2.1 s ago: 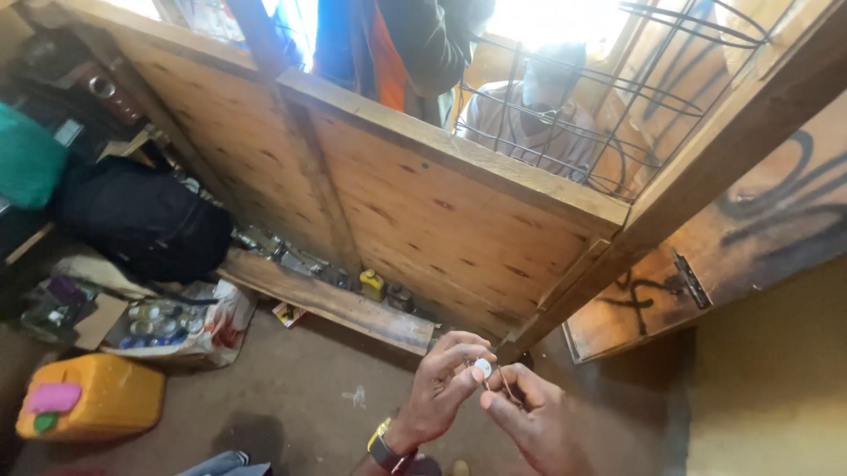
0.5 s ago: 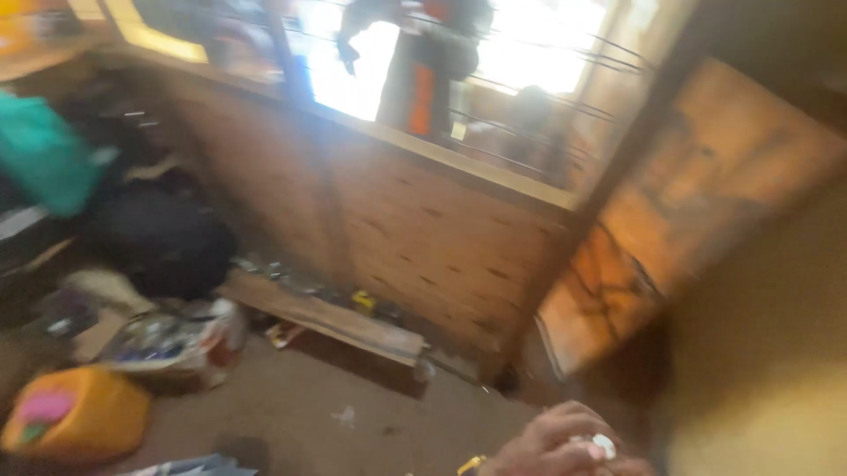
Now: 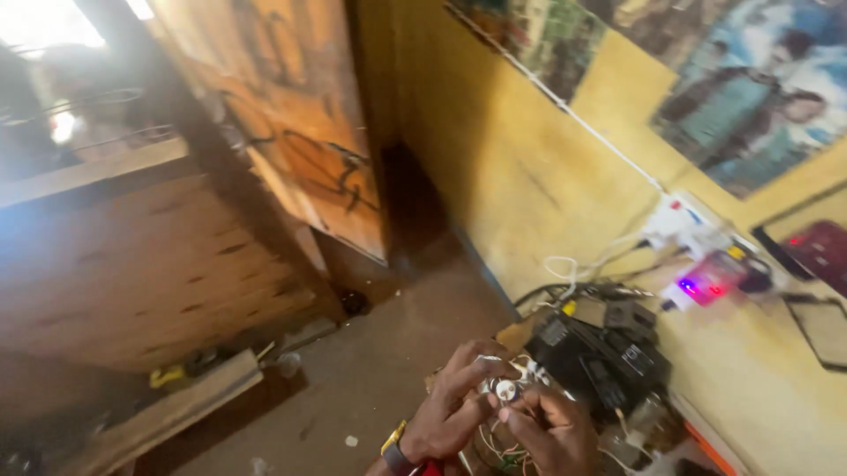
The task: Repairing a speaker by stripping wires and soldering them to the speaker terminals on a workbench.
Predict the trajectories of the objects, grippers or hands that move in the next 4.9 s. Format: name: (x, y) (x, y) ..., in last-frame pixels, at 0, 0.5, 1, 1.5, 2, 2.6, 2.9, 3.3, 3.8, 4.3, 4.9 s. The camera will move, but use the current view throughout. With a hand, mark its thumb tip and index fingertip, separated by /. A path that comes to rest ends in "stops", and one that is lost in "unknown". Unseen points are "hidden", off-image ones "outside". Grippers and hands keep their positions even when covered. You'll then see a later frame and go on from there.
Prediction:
white light bulb: (504, 390) (571, 375) outside outside outside outside outside outside outside outside outside
thin pink wire: (495, 438) (545, 443) outside outside outside outside outside outside outside outside outside
left hand: (499, 392)/(517, 376) (564, 381)/(592, 373) outside/(658, 472) outside outside outside outside outside outside outside (469, 470)/outside
right hand: (507, 414)/(512, 426) (565, 416)/(558, 419) outside outside outside outside outside outside outside outside outside

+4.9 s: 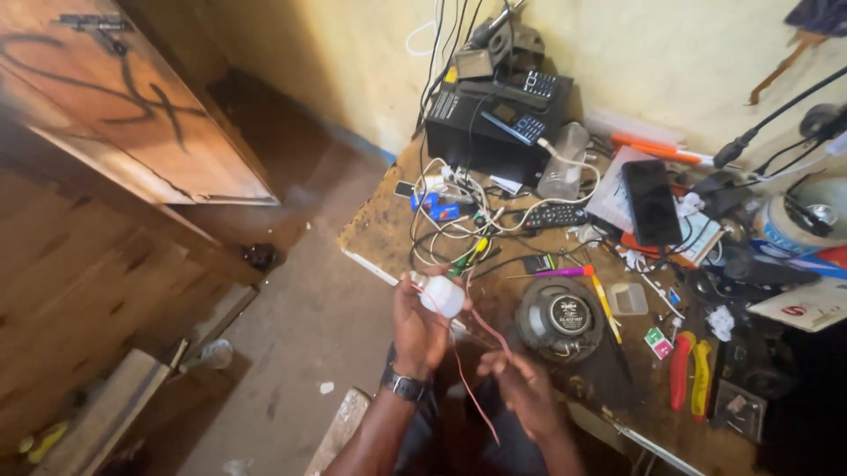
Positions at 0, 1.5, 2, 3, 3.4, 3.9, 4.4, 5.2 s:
white light bulb: (441, 295) (485, 283) (475, 284) stops
thin pink wire: (491, 333) (540, 290) (545, 291) (495, 354) (486, 366) (497, 383) (495, 424) (504, 388)
left hand: (405, 273)/(443, 270) (499, 290)/(480, 277) (478, 297)/(460, 271) (467, 365)/(472, 388) (466, 374)/(481, 388) (479, 410)/(488, 423) (495, 371)/(505, 370) (491, 373)/(497, 385)
right hand: (497, 362)/(484, 356) (550, 330)/(547, 331) (553, 331)/(550, 326) (518, 361)/(513, 331) (535, 352)/(527, 347) (528, 348)/(518, 339) (495, 387)/(494, 395) (521, 372)/(510, 374)

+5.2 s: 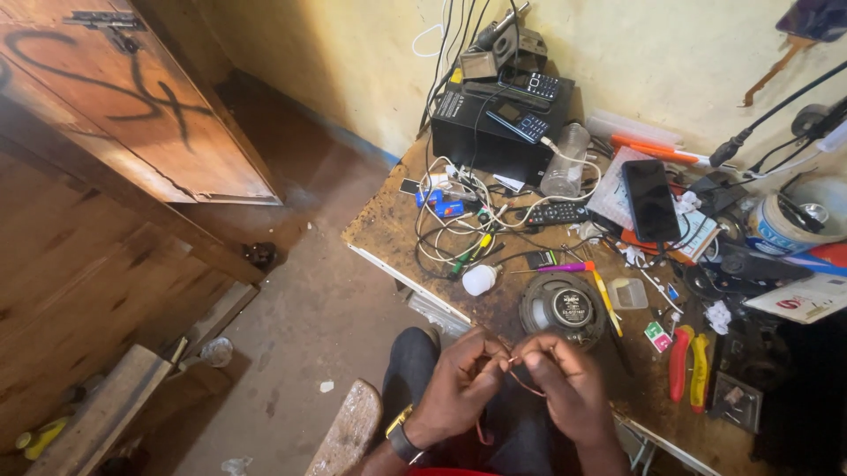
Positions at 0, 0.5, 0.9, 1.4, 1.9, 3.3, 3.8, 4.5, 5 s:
thin pink wire: (513, 373) (510, 367) (516, 367) (521, 375) (513, 370) (509, 358) (506, 346) (500, 344) (495, 348)
round speaker: (562, 312) (562, 312) (562, 312) (562, 312) (562, 312) (562, 312) (568, 308) (599, 318) (599, 318)
left hand: (501, 358)/(507, 369) (501, 364)/(507, 374) (519, 363)/(524, 379) (505, 370)/(508, 381) (486, 354)/(489, 370) (499, 356)/(497, 370) (497, 344)/(494, 356) (492, 337)/(493, 349) (490, 342)/(487, 355)
right hand: (530, 357)/(518, 360) (523, 362)/(514, 365) (539, 359)/(522, 352) (542, 351)/(524, 341) (537, 367)/(533, 356) (541, 340)/(587, 316) (560, 321)/(584, 295) (584, 266)/(582, 268) (579, 255)/(578, 248)

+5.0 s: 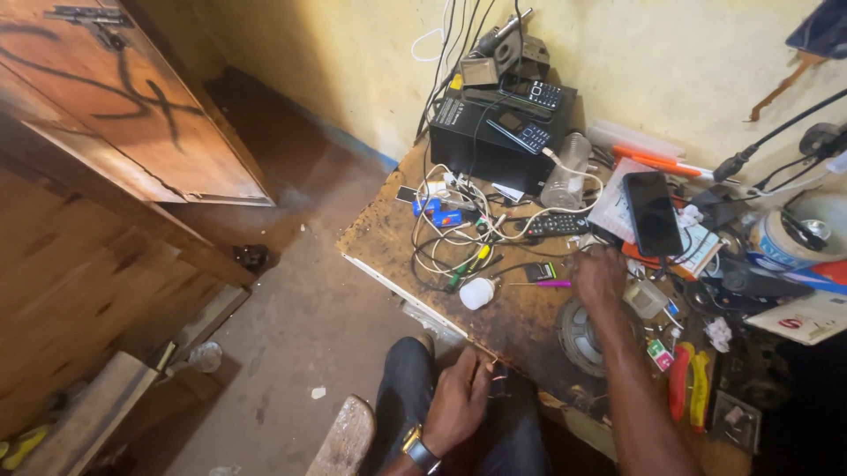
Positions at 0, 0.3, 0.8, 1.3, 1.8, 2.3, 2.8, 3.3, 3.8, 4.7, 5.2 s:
thin pink wire: (492, 369) (498, 378) (498, 395) (492, 392) (499, 399) (498, 398) (508, 401) (516, 406) (506, 428) (512, 459) (507, 463)
metal nail clipper: hidden (564, 275) (510, 361) (511, 375) (518, 378) (526, 386) (544, 401) (542, 408) (568, 406) hidden hidden
left hand: (487, 363)/(484, 376) (496, 359)/(489, 377) (493, 357)/(488, 366) (496, 367)/(488, 377) (501, 368)/(498, 367) (502, 373)/(502, 386) (510, 379)/(512, 393) (513, 389)/(516, 404) (541, 426)/(545, 420) (523, 418)/(521, 433) (526, 422)/(521, 433)
right hand: (577, 268)/(577, 260) (579, 272)/(564, 268) (529, 358)/(515, 353) (510, 411)/(510, 355) (515, 398)/(515, 363) (517, 401)/(524, 367) (534, 414)/(541, 384) (526, 411)/(523, 405) (567, 412)/(580, 380) (532, 431)/(534, 406) (557, 421)/(547, 417)

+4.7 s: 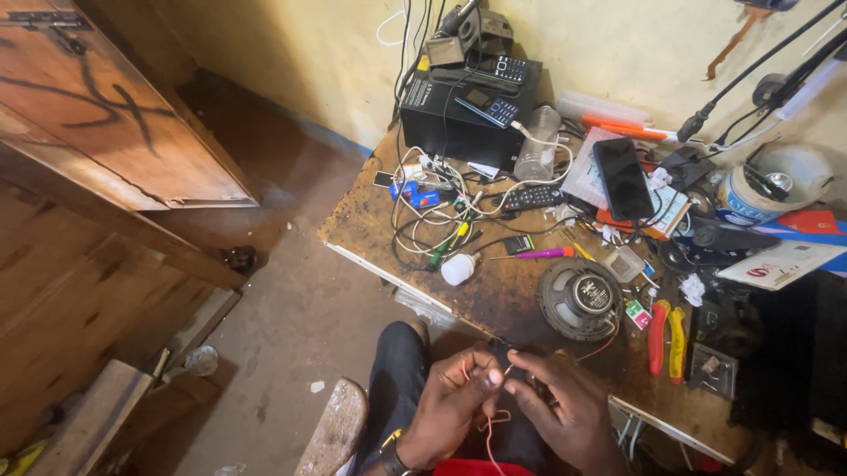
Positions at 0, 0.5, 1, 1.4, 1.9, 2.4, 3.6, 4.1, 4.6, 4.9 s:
metal nail clipper: hidden hidden hidden (558, 390) (544, 381) (538, 382) (536, 381) (536, 377) (532, 367) (531, 358)
right hand: (510, 384)/(511, 360) (533, 373)/(525, 371) (521, 378)/(516, 378) (558, 359)/(553, 351) (539, 395)/(558, 359) (535, 401)/(553, 364) (542, 395)/(548, 367) (545, 389)/(548, 361) (538, 368)/(542, 359) (535, 365)/(535, 345)

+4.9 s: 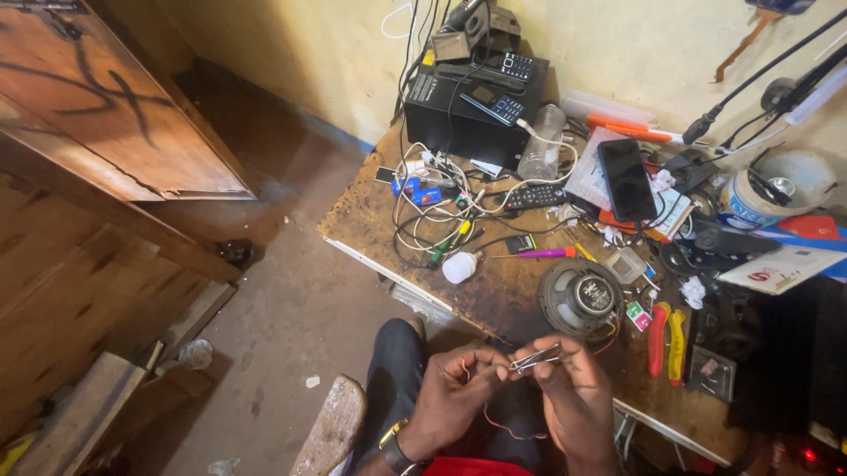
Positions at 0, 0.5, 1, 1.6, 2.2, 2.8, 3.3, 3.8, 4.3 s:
thin pink wire: (486, 409) (484, 409) (484, 407) (483, 402) (500, 385) (506, 384) (505, 390) (505, 389) (490, 400)
metal nail clipper: (535, 358) (529, 355) (528, 351) (539, 337) (542, 354) (535, 364) (539, 368) (540, 368) (546, 359)
left hand: (506, 365)/(512, 374) (505, 365)/(507, 373) (503, 361)/(507, 366) (498, 355)/(506, 362) (481, 364)/(509, 383) (511, 368)/(512, 389) (508, 372)/(519, 391) (511, 371)/(519, 391) (518, 357)/(520, 358)
right hand: (539, 365)/(539, 345) (538, 359)/(535, 341) (535, 358)/(535, 341) (535, 351)/(541, 323) (539, 374)/(546, 340) (538, 383)/(546, 352) (546, 379)/(549, 356) (548, 377)/(551, 358) (554, 370)/(559, 350)

